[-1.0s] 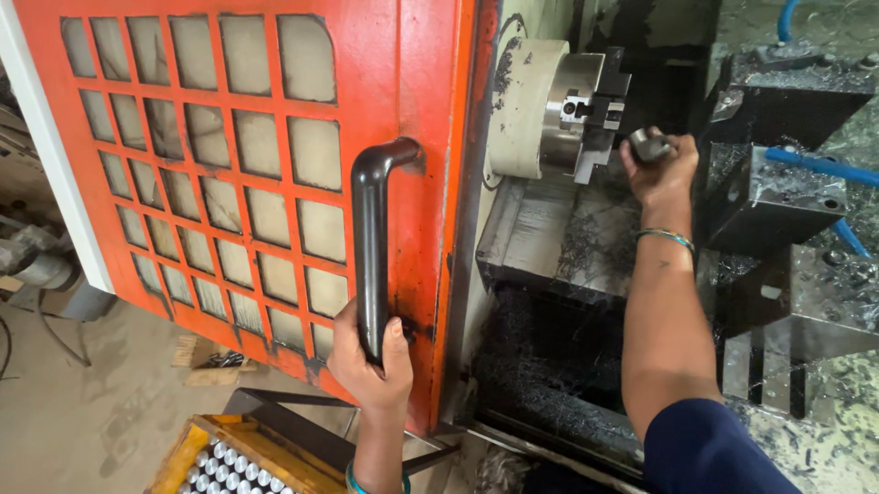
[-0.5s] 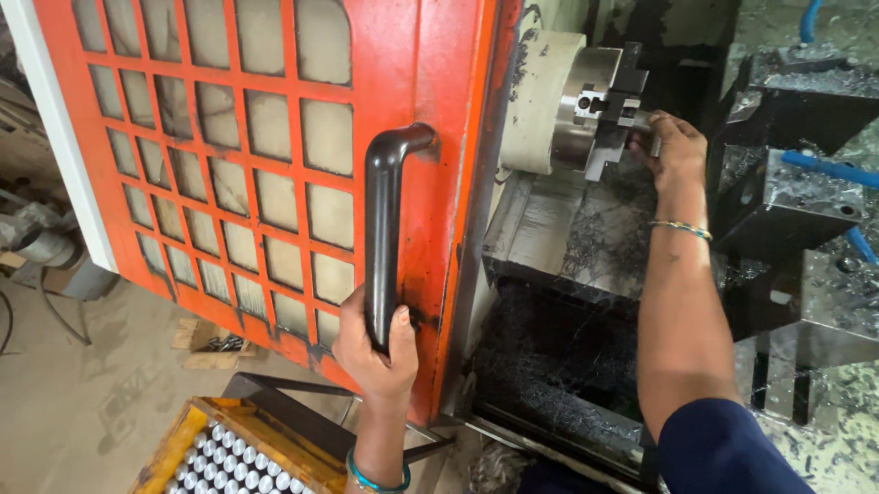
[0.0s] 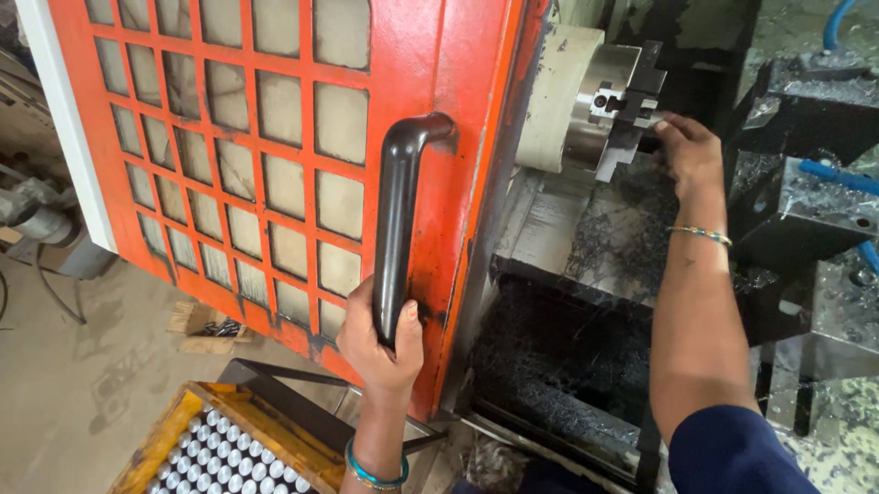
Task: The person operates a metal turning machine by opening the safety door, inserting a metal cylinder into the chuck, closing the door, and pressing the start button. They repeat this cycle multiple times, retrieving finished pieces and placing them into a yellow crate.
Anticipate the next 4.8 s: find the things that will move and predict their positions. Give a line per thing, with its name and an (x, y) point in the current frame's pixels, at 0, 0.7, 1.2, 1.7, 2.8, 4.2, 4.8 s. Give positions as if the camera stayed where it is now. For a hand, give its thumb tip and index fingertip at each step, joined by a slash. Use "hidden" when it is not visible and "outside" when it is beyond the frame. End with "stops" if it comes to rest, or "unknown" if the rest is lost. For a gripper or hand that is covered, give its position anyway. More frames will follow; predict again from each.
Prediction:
orange sliding safety door: (288, 172) (275, 175) (275, 177) (270, 177) (295, 145) (604, 135) (604, 135)
metal cylinder blank: (650, 122) (650, 125) (645, 126) (640, 125) (635, 104) hidden hidden
machined metal cylinder: hidden hidden hidden hidden (603, 247) outside outside
left hand: (411, 299)/(383, 276) (390, 329)/(373, 296) (378, 338)/(370, 301) (373, 335)/(367, 298) (403, 258)/(412, 244) (773, 447)/(819, 389) outside/(868, 461)
right hand: (659, 120)/(661, 112) (661, 114)/(652, 135) (657, 117)/(648, 140) (654, 115)/(644, 139) (604, 221)/(603, 205) outside outside

